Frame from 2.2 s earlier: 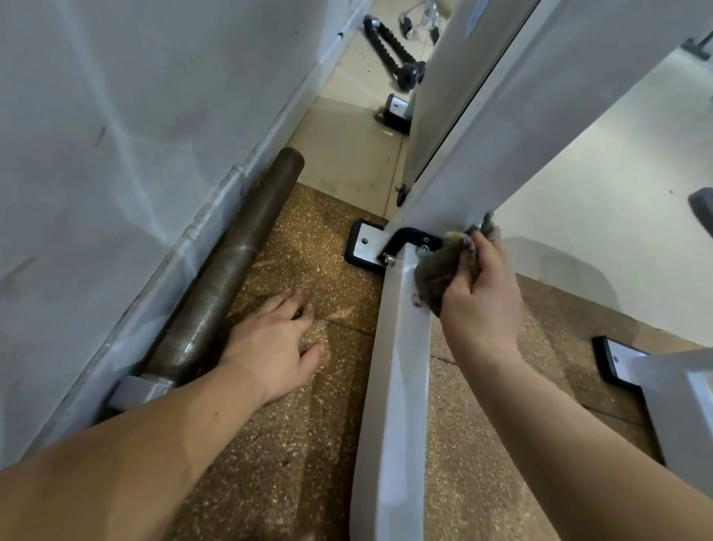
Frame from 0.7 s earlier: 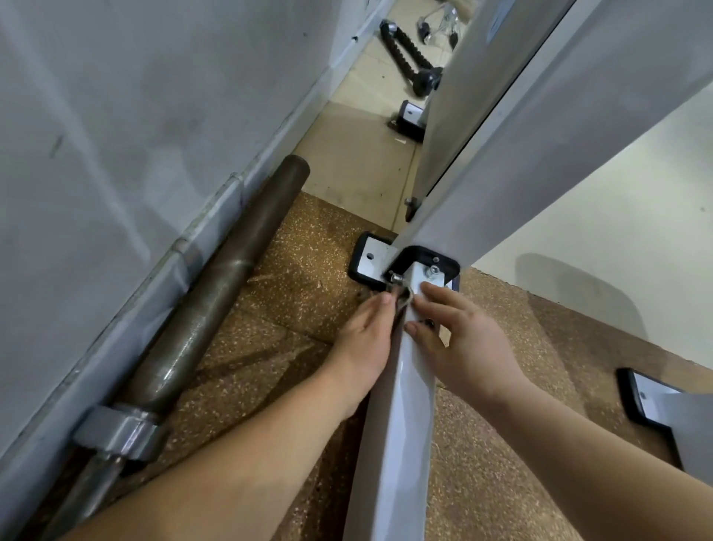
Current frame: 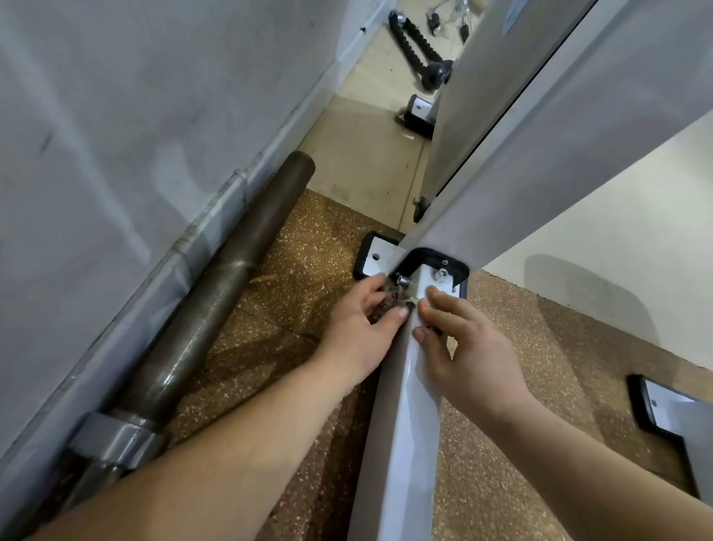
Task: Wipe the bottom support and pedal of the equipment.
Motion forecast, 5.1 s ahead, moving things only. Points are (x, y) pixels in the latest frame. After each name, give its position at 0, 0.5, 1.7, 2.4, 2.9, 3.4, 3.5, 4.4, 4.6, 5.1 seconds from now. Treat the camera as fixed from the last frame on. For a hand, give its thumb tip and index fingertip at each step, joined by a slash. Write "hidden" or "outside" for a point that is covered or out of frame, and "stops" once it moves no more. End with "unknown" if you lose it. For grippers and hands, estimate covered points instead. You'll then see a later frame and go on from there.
gray-brown cleaning rag: (392, 299) (393, 305) (376, 485) (371, 477) (360, 514) outside (460, 534) (462, 326) (452, 330) (472, 310)
left hand: (405, 307)/(398, 278) (395, 311)/(394, 273) (370, 479)/(394, 440) (368, 478)/(392, 440) (351, 516)/(374, 472) outside/(427, 528) (472, 537)/(493, 522) (448, 340)/(437, 333) (445, 338)/(446, 314) (440, 336)/(445, 308)
right hand: (417, 332)/(416, 307) (418, 332)/(415, 309) (419, 322)/(417, 294) (421, 476)/(426, 416) (424, 511)/(414, 456) (455, 515)/(433, 482) (481, 510)/(436, 506) (468, 317)/(469, 300) (460, 296)/(454, 296) (474, 308)/(460, 289)

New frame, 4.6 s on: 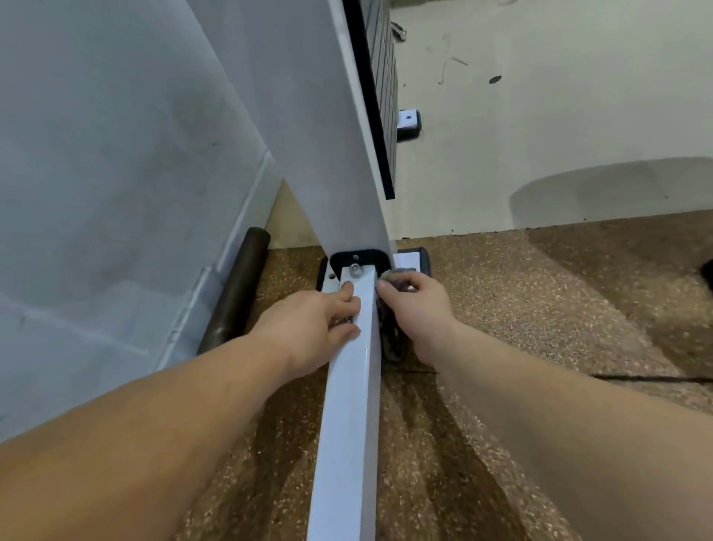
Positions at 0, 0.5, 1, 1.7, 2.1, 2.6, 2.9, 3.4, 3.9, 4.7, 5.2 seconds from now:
gray-brown cleaning rag: (391, 312) (387, 288) (386, 316) (377, 432) (376, 457) outside (382, 523) outside (444, 323) (406, 278) (403, 282)
left hand: (358, 325)/(367, 302) (356, 325)/(365, 297) (356, 323)/(364, 297) (344, 365)/(340, 321) (336, 387)/(335, 344) (327, 466)/(325, 407) (326, 493)/(324, 421) (329, 454)/(337, 404) (356, 321)/(367, 264) (365, 314)/(363, 258) (364, 311)/(363, 261)
right hand: (379, 279)/(381, 282) (380, 286)/(374, 274) (377, 325)/(374, 302) (367, 424)/(358, 392) (362, 456)/(358, 431) outside (364, 467)/(352, 449) outside (429, 307)/(443, 285) (407, 266)/(404, 258) (405, 275)/(405, 262)

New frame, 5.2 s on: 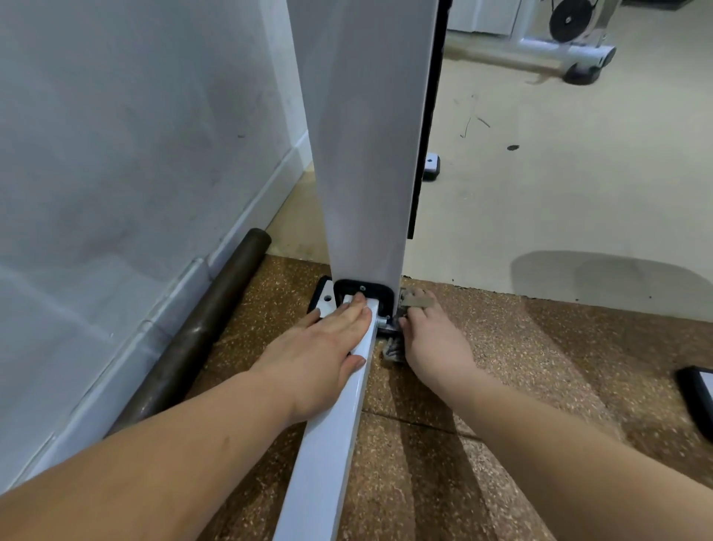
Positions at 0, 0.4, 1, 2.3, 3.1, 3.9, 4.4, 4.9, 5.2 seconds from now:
gray-brown cleaning rag: (401, 321) (401, 314) (401, 325) (253, 338) (330, 302) (335, 291) (319, 289) (327, 272) (321, 263)
left hand: (365, 346)/(373, 294) (363, 345)/(374, 302) (361, 345)/(372, 303) (249, 336)/(254, 301) (326, 291)/(339, 267) (323, 296)/(338, 275) (311, 278)/(316, 262) (321, 281)/(326, 248) (318, 281)/(324, 242)
right hand: (406, 315)/(406, 301) (415, 312)/(409, 298) (409, 321)/(402, 313) (315, 353)/(325, 311) (316, 351)/(337, 327) (319, 355)/(333, 329) (307, 343)/(330, 325) (324, 331)/(345, 325) (330, 332)/(347, 322)

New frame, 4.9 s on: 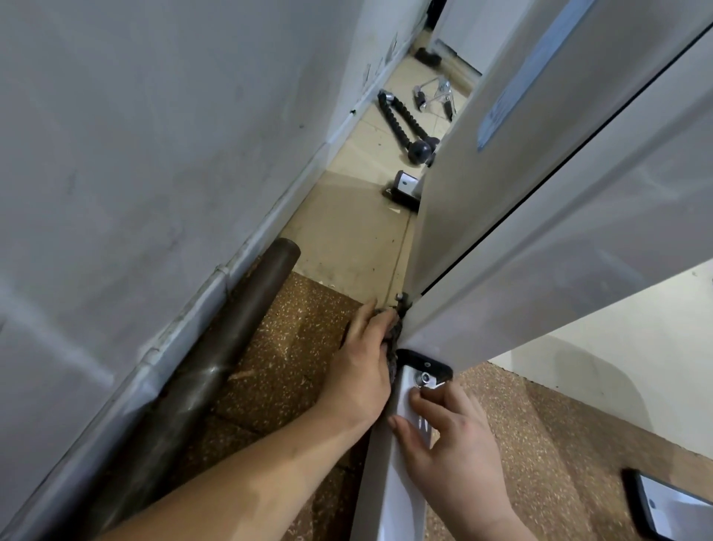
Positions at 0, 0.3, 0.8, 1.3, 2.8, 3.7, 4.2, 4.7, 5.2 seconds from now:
gray-brown cleaning rag: (389, 335) (400, 334) (433, 316) (410, 347) outside outside hidden hidden hidden
left hand: (380, 342)/(391, 306) (394, 354)/(408, 311) (413, 319)/(431, 283) (401, 336)/(421, 289) outside outside unknown
right hand: (396, 416)/(405, 404) (398, 417)/(404, 398) (401, 417)/(400, 409) (412, 413)/(405, 403) outside outside unknown

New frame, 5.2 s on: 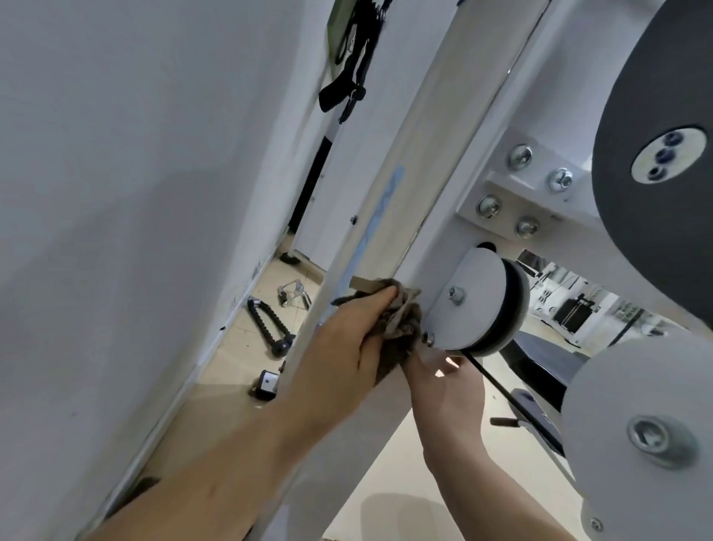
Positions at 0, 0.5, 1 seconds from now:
gray-brown cleaning rag: (394, 321) (371, 296) (408, 270)
left hand: (372, 329)/(391, 285) (353, 290)/(372, 252) (388, 269)/(408, 229)
right hand: (403, 336)/(424, 330) (353, 384)/(368, 357) (413, 354)/(432, 297)

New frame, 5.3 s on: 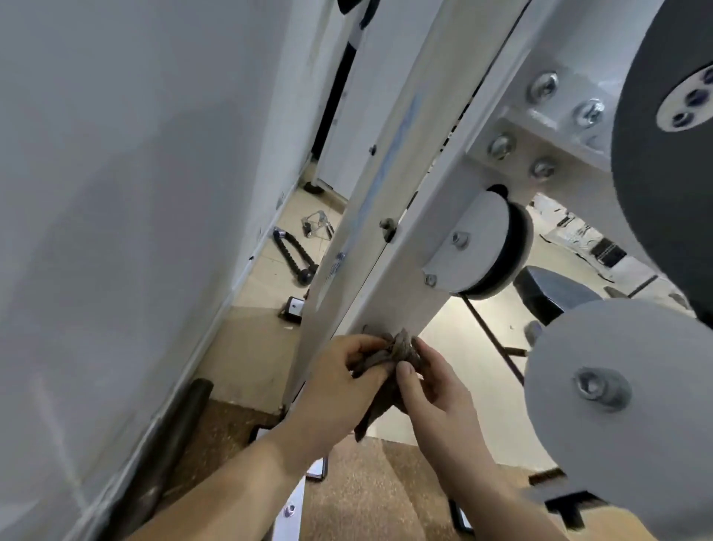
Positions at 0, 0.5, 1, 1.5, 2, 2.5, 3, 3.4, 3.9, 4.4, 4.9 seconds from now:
gray-brown cleaning rag: (390, 368) (333, 444) (328, 478) (327, 468) (318, 444) (316, 483) (311, 485) outside outside (344, 417) (346, 412)
left hand: (389, 360)/(397, 346) (311, 426)/(321, 415) (294, 469)/(301, 459) (301, 491)/(295, 473) (298, 512)/(300, 474) (295, 508)/(300, 483) outside/(283, 522) outside outside (331, 440)/(326, 409) (328, 420)/(332, 413)

